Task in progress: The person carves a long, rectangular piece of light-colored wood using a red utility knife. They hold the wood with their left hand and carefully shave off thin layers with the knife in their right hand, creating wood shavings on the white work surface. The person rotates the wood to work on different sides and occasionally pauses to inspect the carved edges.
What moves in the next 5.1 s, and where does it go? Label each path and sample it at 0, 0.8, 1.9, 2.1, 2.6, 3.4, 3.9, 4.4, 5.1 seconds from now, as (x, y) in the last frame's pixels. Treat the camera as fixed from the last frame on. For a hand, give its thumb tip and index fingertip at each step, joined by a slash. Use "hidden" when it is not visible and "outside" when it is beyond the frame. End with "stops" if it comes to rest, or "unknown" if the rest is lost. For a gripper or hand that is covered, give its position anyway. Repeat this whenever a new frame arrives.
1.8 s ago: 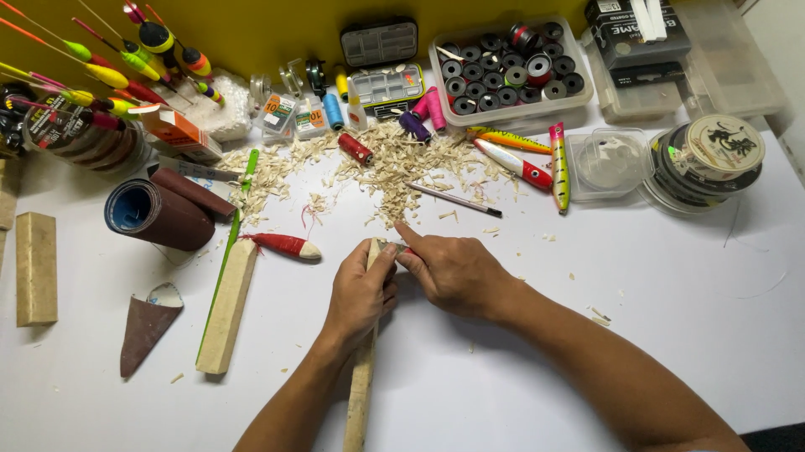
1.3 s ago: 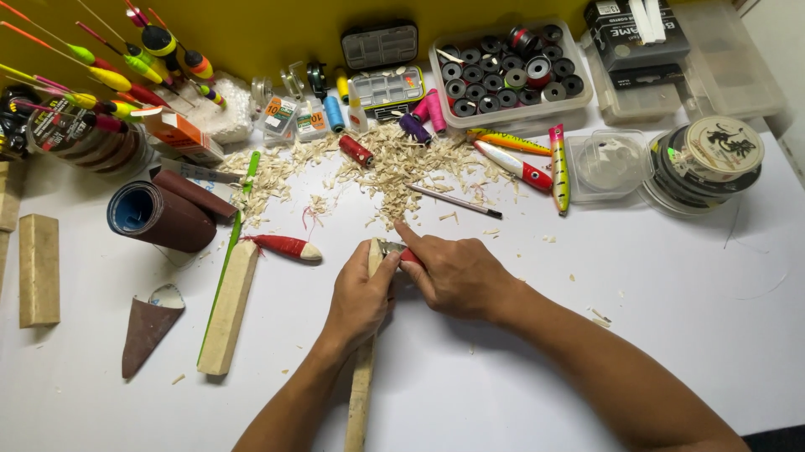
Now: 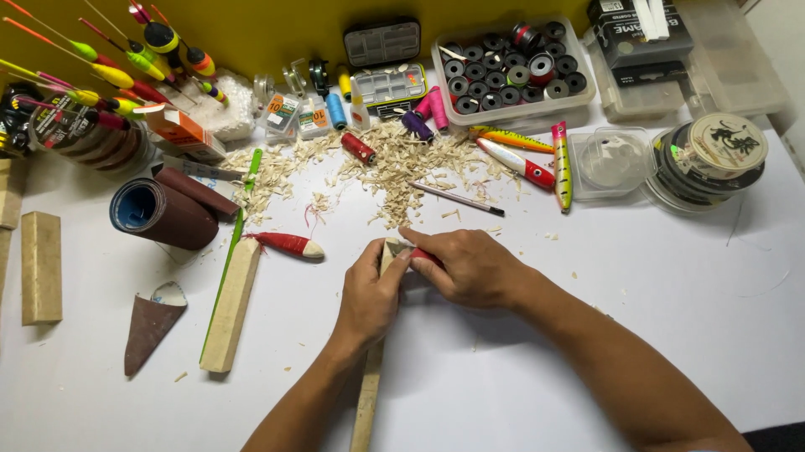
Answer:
right hand: (415, 254)/(404, 233) (410, 256)/(409, 229) (410, 257)/(406, 224) (410, 259)/(406, 225) (410, 257)/(409, 224) (417, 256)/(407, 237) (412, 259)/(407, 228) (412, 256)/(410, 230) (414, 246)/(422, 230)

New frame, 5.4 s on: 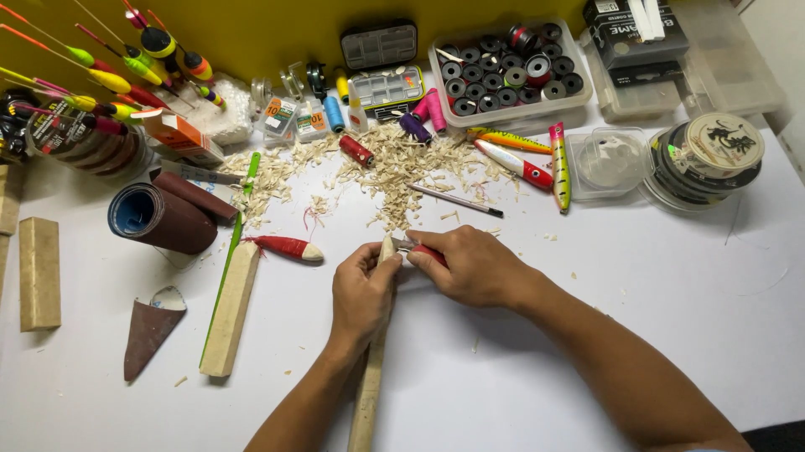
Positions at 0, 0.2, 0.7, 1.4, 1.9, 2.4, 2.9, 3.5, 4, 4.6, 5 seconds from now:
left hand: (399, 254)/(401, 249) (397, 258)/(404, 253) (400, 250)/(409, 249) (397, 248)/(404, 260) (402, 258)/(393, 248) (395, 251)/(398, 246) (385, 245)/(403, 246) (399, 253)/(408, 244) (396, 250)/(409, 249) (397, 251)/(409, 252) (382, 248)/(406, 248)
right hand: (414, 246)/(413, 242) (412, 251)/(406, 244) (408, 257)/(407, 239) (407, 254)/(410, 237) (408, 255)/(404, 239) (408, 258)/(396, 233) stops

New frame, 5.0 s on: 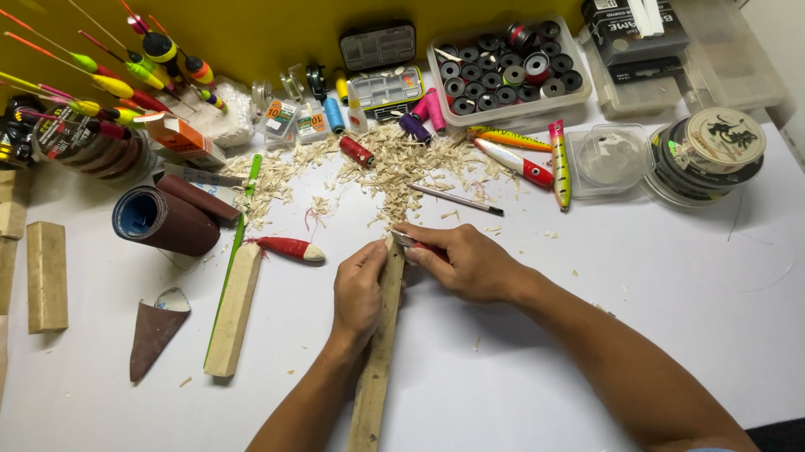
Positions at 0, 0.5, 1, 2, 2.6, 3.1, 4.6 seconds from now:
red utility knife: (433, 252) (434, 257) (429, 258) (426, 258) (430, 255) (425, 258) (420, 262)
left hand: (382, 247)/(407, 247) (394, 250)/(403, 242) (391, 248)/(400, 239) (396, 250)/(401, 240) (392, 249)/(398, 242) (398, 256)/(409, 253) (400, 248)/(403, 273)
right hand: (415, 250)/(398, 227) (411, 251)/(397, 228) (408, 255)/(396, 230) (406, 251)/(394, 230) (405, 253)/(396, 244) (408, 258)/(398, 238) (402, 259)/(392, 237)

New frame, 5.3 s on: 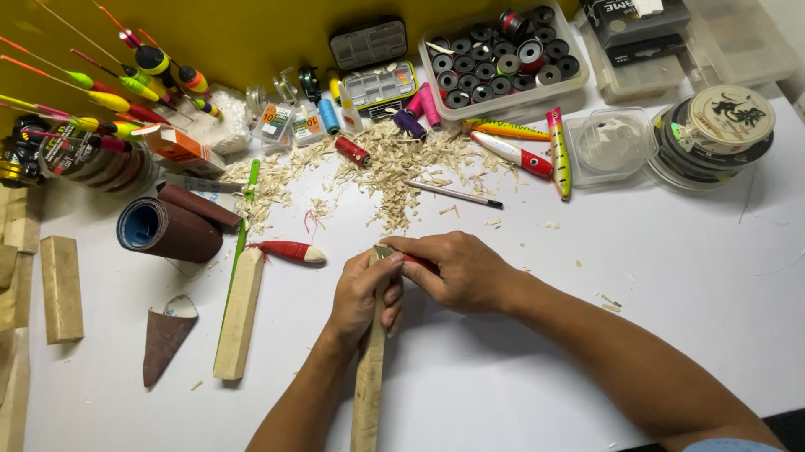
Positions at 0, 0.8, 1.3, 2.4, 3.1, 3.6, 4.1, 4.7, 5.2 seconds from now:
long wooden stick with tapered tip: (371, 350) (371, 350) (372, 351) (378, 343) (384, 345) (394, 355) (395, 360) (396, 347) (376, 340)
red utility knife: (420, 264) (420, 265) (422, 265) (447, 243) (440, 250) (444, 247) (435, 253) (446, 233) (451, 222)
left hand: (398, 252)/(399, 272) (400, 255)/(399, 273) (403, 254)/(395, 278) (385, 222)/(392, 222) (408, 219)/(397, 222) (364, 222)/(373, 226) (377, 244)/(376, 234) (426, 265)/(425, 238) (403, 255)/(407, 246)
right hand: (401, 263)/(386, 241) (399, 267)/(384, 242) (404, 264)/(383, 239) (403, 234)/(395, 210) (392, 260)/(401, 208) (399, 250)/(402, 207) (392, 268)/(390, 223) (410, 240)/(398, 207) (427, 206)/(405, 197)

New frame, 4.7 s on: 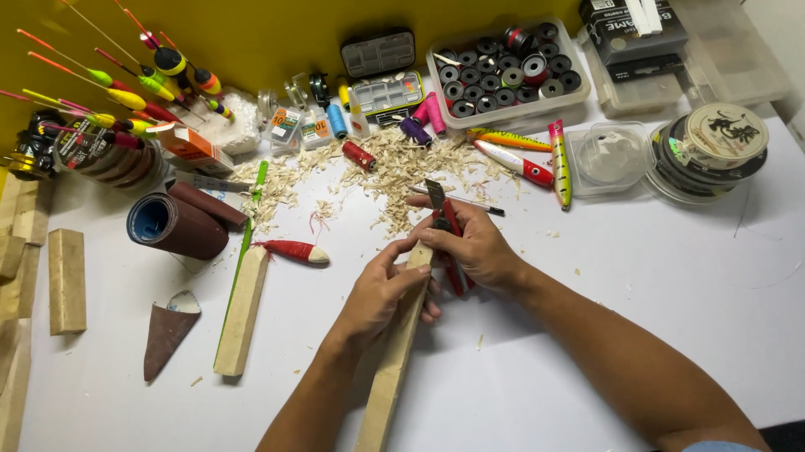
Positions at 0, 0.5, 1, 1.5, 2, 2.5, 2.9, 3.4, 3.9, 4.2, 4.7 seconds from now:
long wooden stick with tapered tip: (398, 347) (379, 339) (374, 339) stops
red utility knife: (450, 236) (456, 226) (433, 256) (428, 256) (428, 261) (428, 263) (426, 263) (425, 260) (441, 237) (432, 248) (423, 256)
left hand: (430, 267)/(429, 242) (408, 257)/(411, 248) (376, 242)/(406, 239) (411, 256)/(407, 268) (413, 266)/(407, 262) (406, 257)/(407, 266) (405, 254)/(404, 265) (405, 253)/(402, 263) (393, 249)/(405, 229) (398, 254)/(385, 218) (399, 252)/(378, 213)
right hand: (415, 241)/(404, 210) (432, 209)/(411, 200) (409, 260)/(396, 217) (405, 263)/(393, 216) (407, 266)/(394, 218) (408, 266)/(395, 218) (405, 264)/(394, 216) (407, 261)/(393, 217) (417, 235)/(412, 200) (412, 245)/(405, 213) (409, 258)/(398, 228)

